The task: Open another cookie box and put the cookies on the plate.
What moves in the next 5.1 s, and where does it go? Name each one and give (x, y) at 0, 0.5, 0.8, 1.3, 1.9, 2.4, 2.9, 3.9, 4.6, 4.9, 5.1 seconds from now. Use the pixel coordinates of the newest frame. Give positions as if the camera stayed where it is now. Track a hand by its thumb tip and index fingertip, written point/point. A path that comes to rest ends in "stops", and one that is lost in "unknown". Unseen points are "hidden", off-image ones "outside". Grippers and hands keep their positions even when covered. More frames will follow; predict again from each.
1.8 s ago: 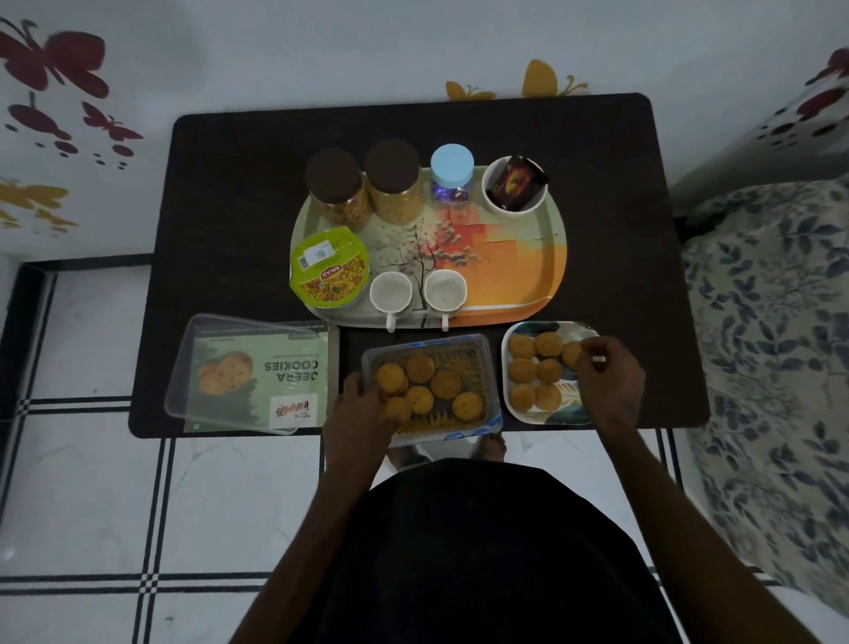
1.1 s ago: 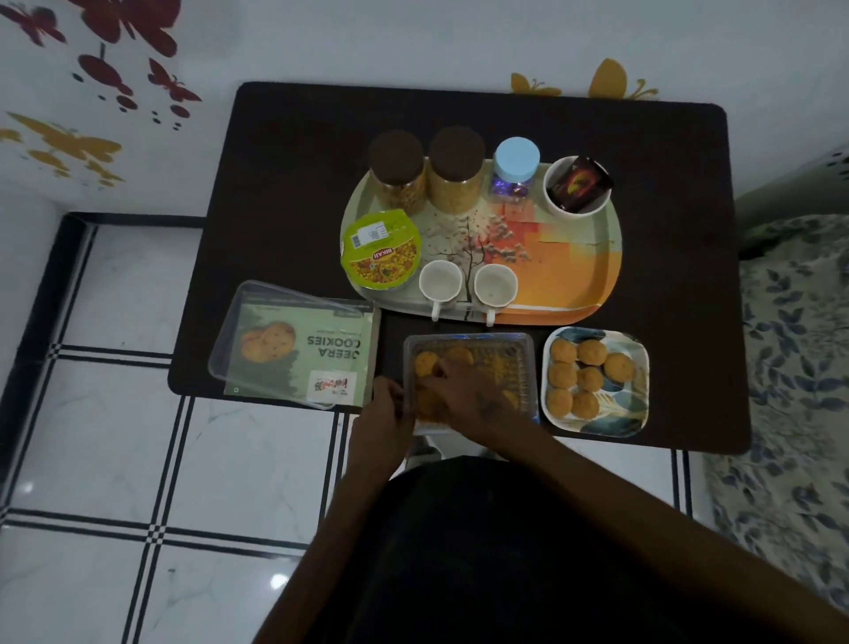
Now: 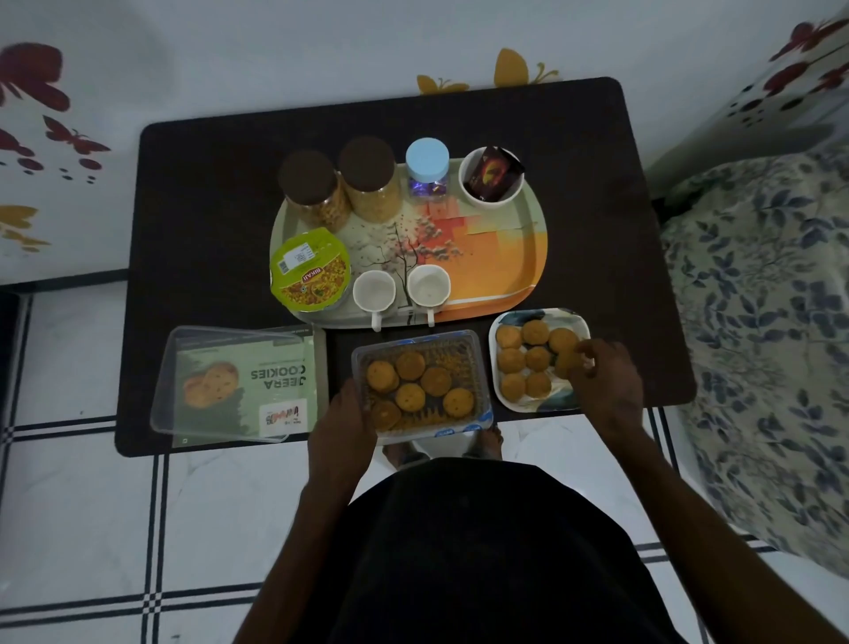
round golden cookie: (410, 397) (410, 397) (410, 397) (412, 399) (434, 405) (575, 396) (566, 390) stops
round golden cookie: (459, 401) (459, 401) (459, 401) (459, 401) (459, 401) (459, 401) (459, 401) (452, 405) (453, 408) (457, 397) (536, 358)
right hand: (575, 366)/(580, 350) (565, 374)/(565, 362) (564, 361)/(567, 350) (407, 397)/(402, 378) (428, 399)/(439, 393) (577, 388)/(585, 387) (571, 387)/(575, 378) (445, 398)/(444, 380) (460, 425)/(457, 402) (447, 385)/(454, 384) (534, 353)/(542, 347)

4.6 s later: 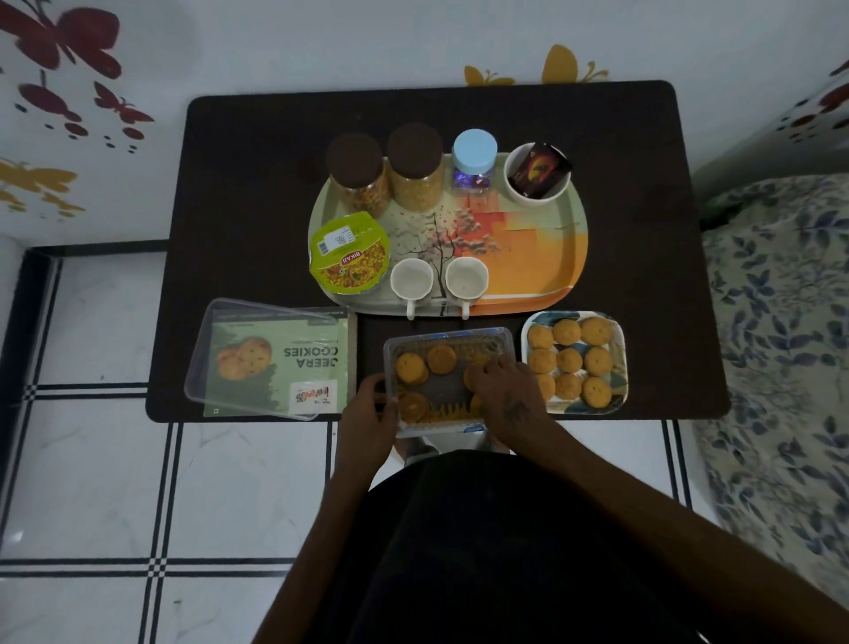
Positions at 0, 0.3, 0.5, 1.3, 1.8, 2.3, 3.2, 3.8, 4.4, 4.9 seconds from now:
round golden cookie: (480, 402) (487, 392) (568, 359) (600, 342) stops
round golden cookie: (442, 359) (442, 359) (442, 359) (442, 359) (436, 356) (437, 360) (601, 378) stops
round golden cookie: (410, 368) (410, 368) (410, 368) (410, 368) (410, 368) (410, 368) (410, 368) (410, 368) (412, 371) (520, 359)
left hand: (392, 396)/(388, 377) (391, 397)/(387, 380) (393, 396)/(394, 388) (395, 397)/(397, 391) (394, 397)/(394, 390) (395, 397)/(393, 393) (394, 398)/(396, 394) (396, 396)/(392, 386) (397, 405)/(398, 387) (354, 383)/(339, 360)
right hand: (487, 420)/(487, 397) (480, 378)/(486, 378) (569, 354)/(577, 349) (542, 346)/(540, 340) (445, 387)/(447, 357) (439, 375)/(445, 368) (616, 381)/(617, 378) (451, 378)/(450, 360) (416, 385)/(414, 359) (513, 371)/(528, 343)

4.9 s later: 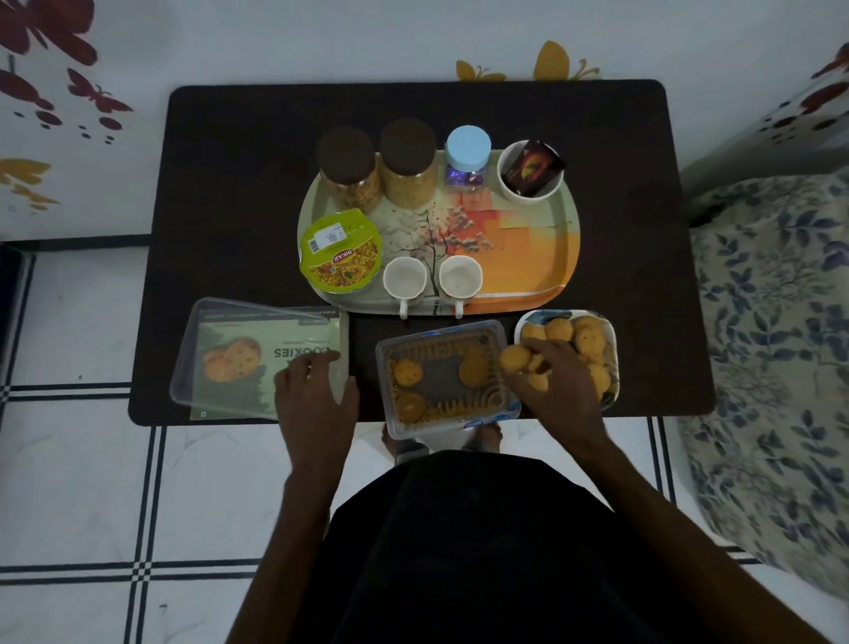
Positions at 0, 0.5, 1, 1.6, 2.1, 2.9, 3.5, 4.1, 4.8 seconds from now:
clear plastic cookie container: (447, 377) (447, 377) (447, 377) (447, 377) (447, 377) (450, 379) (452, 380) (446, 390) (396, 388)
clear plastic lid: (252, 359) (271, 355) (347, 311) (449, 378) (448, 375) (449, 376) (452, 377) (446, 386) (395, 384)
round golden cookie: (515, 359) (597, 361) stops
left hand: (348, 383)/(333, 361) (342, 377)/(333, 359) (356, 332)/(350, 321) (381, 385)/(379, 376) (382, 385)/(372, 371) (422, 435)/(398, 337) (410, 444)/(398, 341) (340, 366)/(322, 333) (260, 383)/(213, 360)
right hand: (508, 371)/(523, 342) (589, 374)/(612, 355) (550, 344)/(549, 329) (517, 360)/(513, 341) (512, 356)/(510, 340) (477, 414)/(479, 322) (500, 421)/(489, 326) (490, 376)/(513, 324) (436, 379)/(447, 366)

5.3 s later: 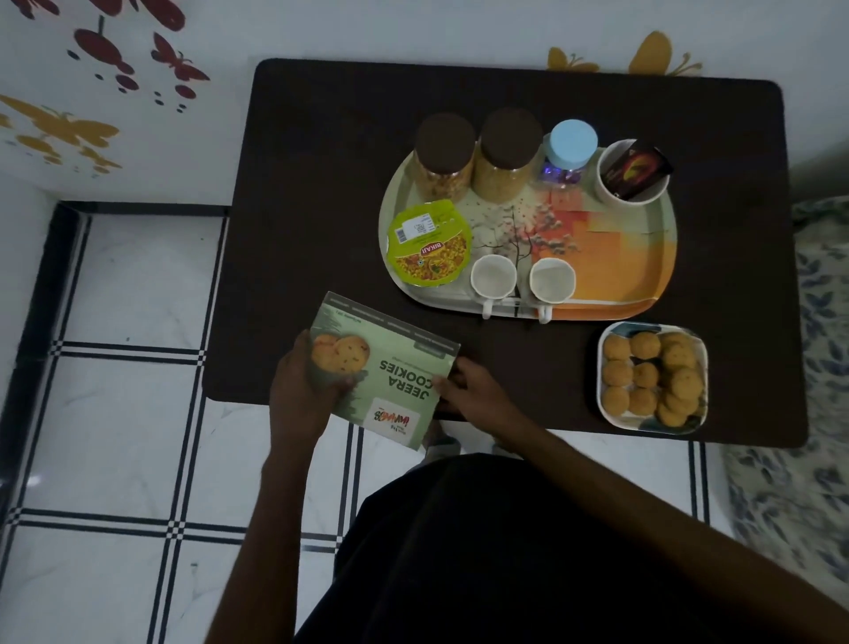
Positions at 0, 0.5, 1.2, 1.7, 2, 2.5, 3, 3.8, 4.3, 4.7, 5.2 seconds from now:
green Jeera Cookies box: (382, 370) (375, 365) (364, 366) stops
square patterned plate: (653, 377) (653, 377) (653, 377) (651, 378) (669, 363) (643, 287) (619, 259) (597, 257) (607, 255) stops
left hand: (367, 378)/(333, 347) (355, 356)/(309, 316) (608, 410)/(597, 403) (621, 416)/(620, 403) (634, 400)/(634, 385) (610, 338)/(603, 318) (613, 318)/(595, 297) (611, 318)/(618, 300) (455, 303)/(431, 261) (440, 282)/(432, 236) (516, 305)/(493, 256)
right hand: (434, 379)/(429, 368) (510, 369)/(497, 368) (729, 397)/(718, 391) (706, 416)/(703, 408) (725, 406)/(728, 396) (698, 315)/(704, 312) (673, 286)/(682, 281) (662, 286)/(674, 282) (578, 285)/(575, 266) (534, 297)/(543, 255) (530, 303)/(539, 255)

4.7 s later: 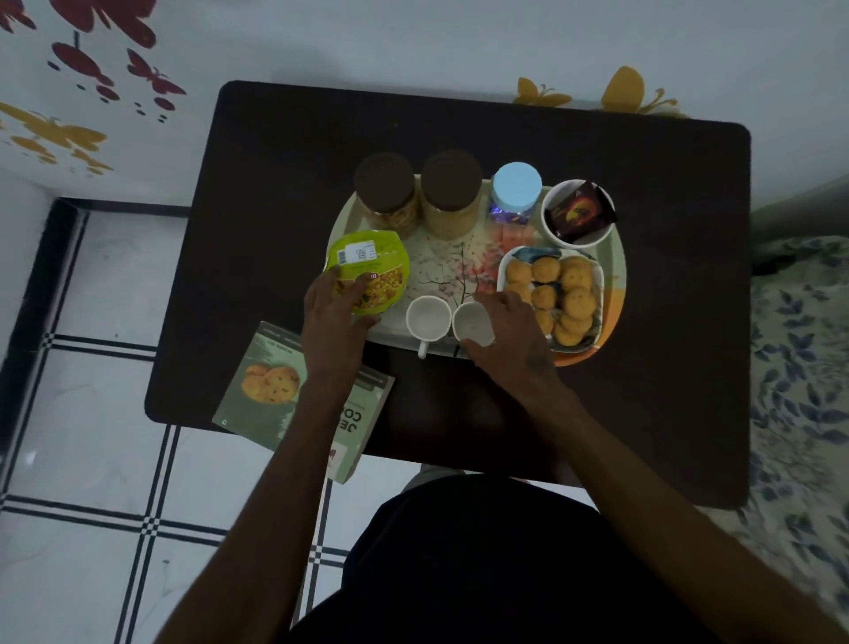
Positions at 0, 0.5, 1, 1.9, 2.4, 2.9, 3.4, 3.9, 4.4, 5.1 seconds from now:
green Jeera Cookies box: (301, 401) (301, 401) (301, 401) (301, 401) (301, 401) (301, 401) (301, 401) (301, 401) (301, 401) (286, 415)
left hand: (374, 321)/(368, 275) (447, 350)/(428, 298) (418, 346)/(411, 297) (426, 344)/(414, 294) (331, 368)/(299, 335) (343, 392)/(312, 360) (428, 348)/(414, 301) (431, 343)/(418, 300) (304, 379)/(274, 352) (290, 446)/(297, 446)
right hand: (466, 342)/(480, 299) (462, 348)/(474, 299) (459, 346)/(473, 301) (454, 349)/(475, 299) (403, 395)/(397, 366) (438, 348)/(434, 330) (461, 350)/(466, 299) (463, 351)/(468, 300) (399, 402)/(397, 369) (353, 413)/(363, 397)

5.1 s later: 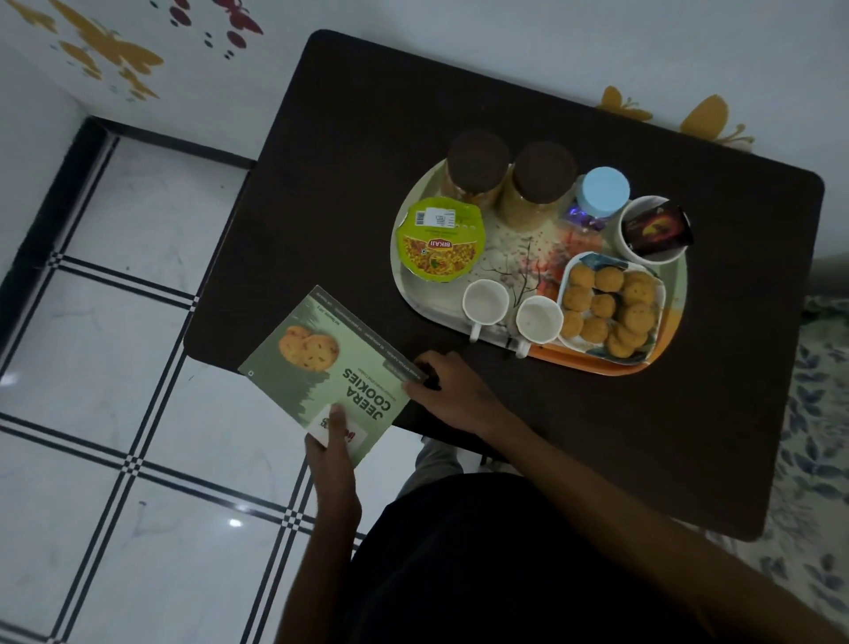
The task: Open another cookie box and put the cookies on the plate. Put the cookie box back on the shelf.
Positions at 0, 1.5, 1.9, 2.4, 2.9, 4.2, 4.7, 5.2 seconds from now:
green Jeera Cookies box: (333, 374) outside outside outside outside outside outside outside
left hand: (337, 405)/(337, 407) outside outside outside outside outside outside outside
right hand: (405, 384)/(413, 370) outside outside outside outside outside outside outside

